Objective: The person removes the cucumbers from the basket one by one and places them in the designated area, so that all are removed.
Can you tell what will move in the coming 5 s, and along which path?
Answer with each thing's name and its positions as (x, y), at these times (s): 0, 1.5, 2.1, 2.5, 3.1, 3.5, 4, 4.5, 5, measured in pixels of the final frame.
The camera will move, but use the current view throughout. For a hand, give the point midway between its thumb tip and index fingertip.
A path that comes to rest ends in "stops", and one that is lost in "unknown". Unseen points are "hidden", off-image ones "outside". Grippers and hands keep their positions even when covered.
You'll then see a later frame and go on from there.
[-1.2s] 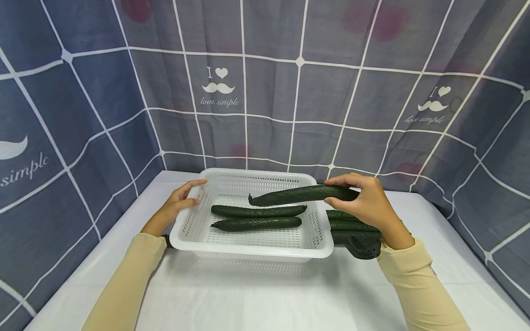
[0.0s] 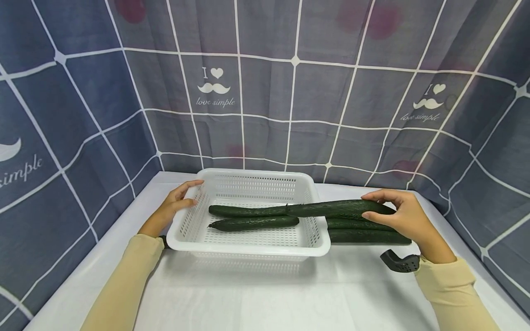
dark green cucumber: (345, 208) (367, 220) (377, 223) (379, 228) (372, 233) (365, 237) (363, 240) (361, 243) (361, 245)
right hand: (364, 209) (385, 223) (396, 225) (403, 229) (391, 235) (380, 240) (372, 242) (368, 245) (366, 250)

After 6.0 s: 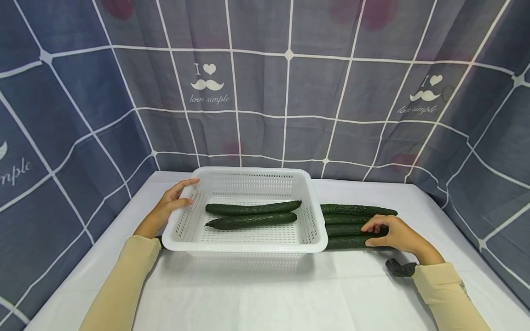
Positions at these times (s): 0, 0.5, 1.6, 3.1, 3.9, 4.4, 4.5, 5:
right hand: (365, 241) (365, 228) (339, 210) (299, 185) (279, 177) (272, 179) (270, 180) (263, 187)

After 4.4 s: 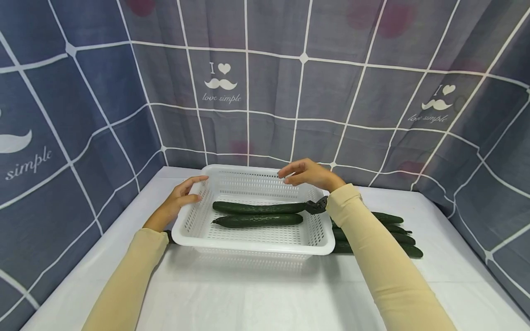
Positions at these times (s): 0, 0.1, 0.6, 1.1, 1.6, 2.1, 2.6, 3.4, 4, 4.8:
dark green cucumber: (260, 209) (260, 209) (260, 209) (260, 209) (260, 209) (260, 209) (260, 209) (258, 204) (260, 199) (261, 191)
right hand: (280, 180) (278, 181) (271, 187) (263, 190) (258, 196) (262, 205) (263, 211) (261, 205) (261, 200) (263, 193)

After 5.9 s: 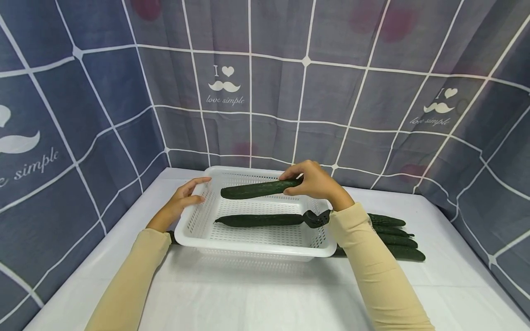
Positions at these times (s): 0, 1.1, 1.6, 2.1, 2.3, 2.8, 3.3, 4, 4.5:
dark green cucumber: (270, 188) (286, 192) (300, 198) (314, 206) (319, 209) (334, 217) (348, 226) (368, 234) (382, 243)
right hand: (281, 188) (307, 192) (321, 199) (334, 209) (340, 212) (354, 219) (368, 229) (388, 240) (403, 249)

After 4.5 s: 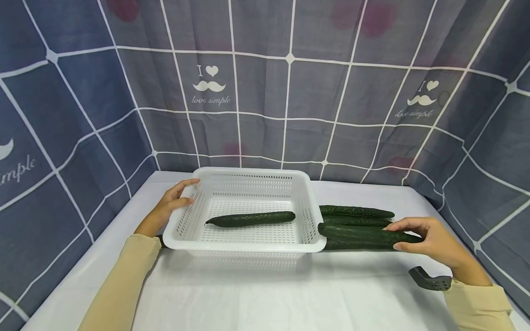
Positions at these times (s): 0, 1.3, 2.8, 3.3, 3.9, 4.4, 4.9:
dark green cucumber: (371, 235) (368, 247) (360, 254) stops
right hand: (391, 241) (380, 255) (368, 261) (368, 243) (361, 233) (354, 227) (343, 217)

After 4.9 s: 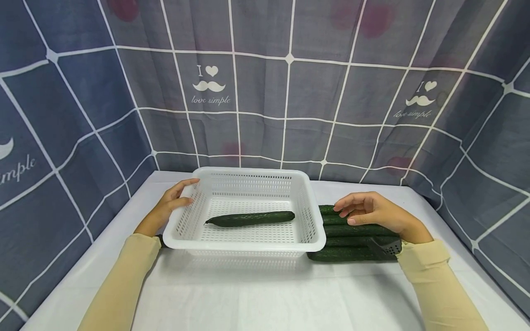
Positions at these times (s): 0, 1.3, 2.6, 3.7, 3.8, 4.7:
right hand: (343, 217) (302, 193) (270, 194) (258, 207) (257, 208) (259, 218)

